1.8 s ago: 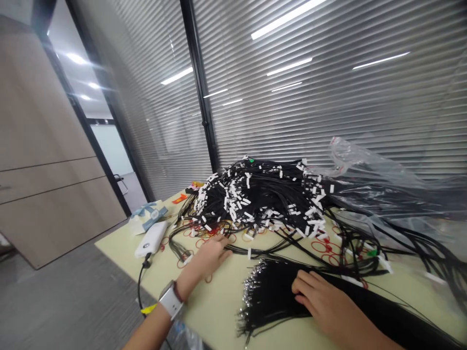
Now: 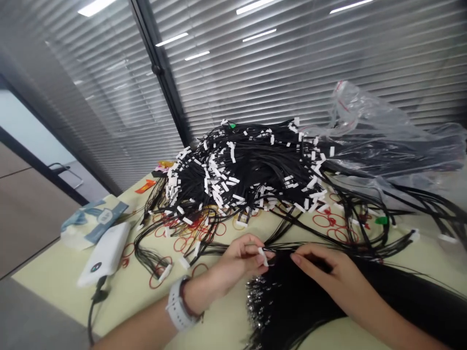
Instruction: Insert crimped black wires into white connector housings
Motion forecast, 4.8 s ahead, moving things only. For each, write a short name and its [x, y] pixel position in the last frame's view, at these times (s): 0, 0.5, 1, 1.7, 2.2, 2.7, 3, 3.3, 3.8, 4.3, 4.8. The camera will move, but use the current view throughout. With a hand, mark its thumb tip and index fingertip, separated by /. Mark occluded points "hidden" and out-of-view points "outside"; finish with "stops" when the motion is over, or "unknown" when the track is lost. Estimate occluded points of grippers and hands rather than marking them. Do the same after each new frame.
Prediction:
white connector housing: [263, 257] [264, 257] [266, 259] [268, 263] [268, 264] [269, 266] [269, 268] [270, 270] [280, 284] [287, 294] [298, 309]
crimped black wire: [293, 253] [296, 264] [296, 266] [297, 270] [295, 269] [294, 271] [294, 276] [294, 271] [294, 271] [290, 274] [299, 282]
left hand: [275, 255]/[260, 250] [280, 258]/[265, 253] [281, 260]/[266, 256] [282, 265]/[269, 260] [282, 268]/[270, 262] [284, 267]/[273, 263] [281, 270]/[274, 265] [280, 272]/[277, 267] [291, 283]/[287, 268] [293, 289]/[289, 267] [312, 302]/[292, 270]
right hand: [291, 256]/[291, 264] [295, 267]/[300, 282] [295, 267]/[299, 282] [295, 272]/[301, 286] [295, 270]/[298, 283] [295, 271]/[293, 278] [298, 277]/[296, 282] [297, 271]/[294, 275] [298, 278]/[297, 278] [296, 280]/[297, 284] [302, 283]/[308, 294]

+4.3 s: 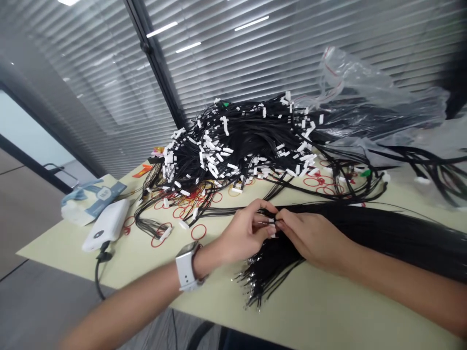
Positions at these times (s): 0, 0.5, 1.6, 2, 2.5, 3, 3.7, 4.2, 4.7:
white connector housing: [272, 226] [279, 229] [278, 228] [269, 218] [262, 210] [272, 220] [270, 215] [271, 216] [274, 222]
crimped black wire: [278, 220] [285, 222] [285, 226] [287, 214] [292, 204] [295, 220] [294, 221] [292, 222] [288, 223]
left hand: [279, 226]/[276, 213] [293, 227]/[278, 213] [281, 228]/[280, 211] [276, 219]/[274, 210] [270, 211]/[267, 202] [274, 224]/[263, 182] [275, 219]/[277, 204] [276, 220]/[278, 206] [281, 226]/[282, 212]
right hand: [282, 221]/[285, 228] [286, 219]/[293, 232] [287, 227]/[286, 238] [289, 214]/[292, 222] [309, 209]/[294, 203] [303, 222]/[301, 222] [302, 225]/[297, 221] [302, 224]/[297, 223] [297, 223]/[293, 222]

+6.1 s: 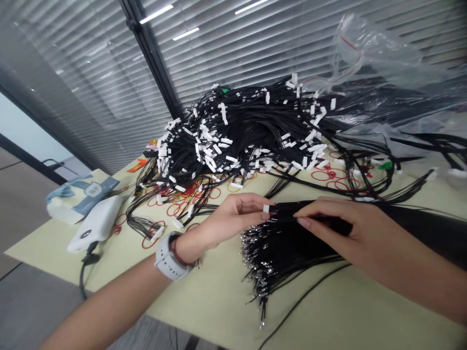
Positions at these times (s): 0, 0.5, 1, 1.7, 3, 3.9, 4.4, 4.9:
white connector housing: [266, 211] [266, 213] [268, 218] [270, 220] [274, 228] [271, 220] stops
crimped black wire: [296, 218] [295, 227] [294, 220] [299, 219] [294, 231] [292, 228] [291, 225] [291, 229]
left hand: [275, 216]/[274, 208] [278, 216]/[274, 208] [278, 221]/[274, 210] [280, 222]/[276, 211] [286, 231]/[281, 220] [281, 224]/[278, 213] [282, 223]/[279, 213] [282, 219]/[280, 212]
right hand: [299, 220]/[295, 222] [299, 224]/[299, 229] [299, 220]/[299, 226] [302, 218]/[307, 227] [300, 230]/[301, 237] [301, 228]/[297, 233] [299, 226]/[296, 233] [298, 229]/[294, 237]

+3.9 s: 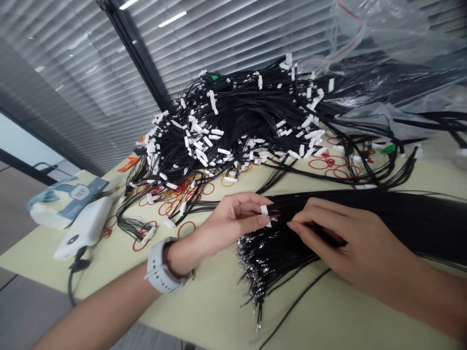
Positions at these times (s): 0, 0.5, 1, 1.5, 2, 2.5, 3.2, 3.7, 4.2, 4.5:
left hand: [276, 219]/[273, 207] [277, 219]/[274, 208] [277, 214]/[275, 207] [277, 218]/[279, 210] [282, 224]/[282, 217] [282, 222]/[281, 213] [276, 214]/[275, 206] [277, 216]/[277, 208] stops
right hand: [297, 223]/[294, 228] [295, 221]/[292, 228] [295, 224]/[290, 232] [295, 224]/[290, 234] [294, 223]/[291, 233] [292, 224]/[290, 216] [300, 228]/[295, 231] [296, 225]/[293, 225] [296, 227]/[294, 229] [296, 226]/[296, 230]

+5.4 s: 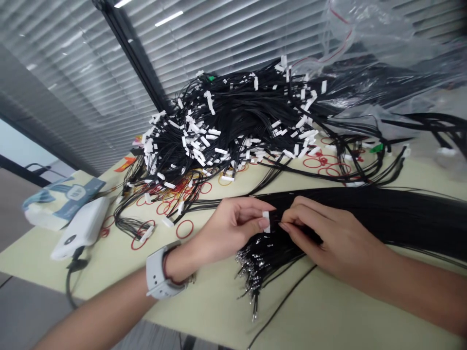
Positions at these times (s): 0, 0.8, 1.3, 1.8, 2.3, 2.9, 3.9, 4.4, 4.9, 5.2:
white connector housing: [266, 221] [259, 208] [255, 208] [255, 207] [255, 208] [255, 208] [256, 209] [259, 212] stops
crimped black wire: hidden hidden [287, 227] [290, 212] [284, 211] [295, 209] [291, 213] [288, 216] [289, 213] [286, 220]
left hand: [275, 221]/[276, 214] [258, 208]/[267, 203] [264, 206]/[263, 200] [263, 205]/[261, 198] [264, 207]/[263, 199] [263, 206]/[262, 199] [265, 209]/[264, 201] [268, 210]/[267, 202] stops
right hand: [288, 223]/[287, 229] [292, 226]/[296, 237] [287, 227]/[287, 236] [293, 211]/[289, 216] [288, 210]/[283, 214] [302, 206]/[296, 212] [295, 211]/[292, 216] [291, 216]/[290, 223] [290, 215]/[293, 223] [290, 221]/[291, 228]

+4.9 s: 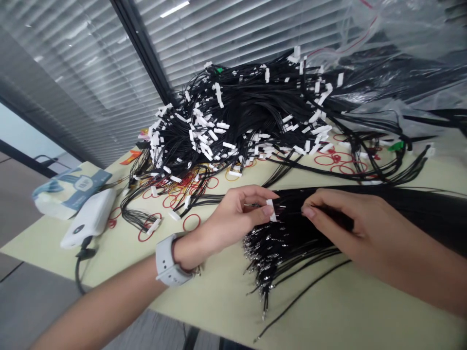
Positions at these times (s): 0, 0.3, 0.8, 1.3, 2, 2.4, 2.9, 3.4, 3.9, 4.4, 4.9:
white connector housing: [271, 210] [271, 209] [271, 210] [275, 215] [276, 210] [273, 194] [260, 201] [265, 203] [268, 208] [273, 214] [276, 217]
crimped black wire: [301, 210] [298, 217] [297, 215] [293, 218] [293, 213] hidden hidden hidden hidden hidden hidden
crimped black wire: hidden hidden hidden hidden hidden hidden hidden [295, 213] [306, 209] [301, 211] [295, 213]
left hand: [280, 207]/[278, 201] [282, 207]/[280, 200] [280, 207]/[280, 201] [286, 212]/[285, 205] [280, 210]/[285, 193] [272, 214]/[285, 201] [266, 184]/[266, 199] [274, 205]/[274, 206] [278, 211]/[276, 210] [285, 217]/[281, 214] [287, 219]/[284, 216]
right hand: [303, 212]/[305, 220] [303, 218]/[303, 226] [302, 216]/[300, 223] [301, 219]/[296, 226] [297, 213]/[293, 222] [322, 204]/[301, 197] [293, 231]/[292, 240] [302, 210]/[292, 217] [307, 208]/[301, 215] [305, 210]/[302, 217] [299, 214]/[299, 224]

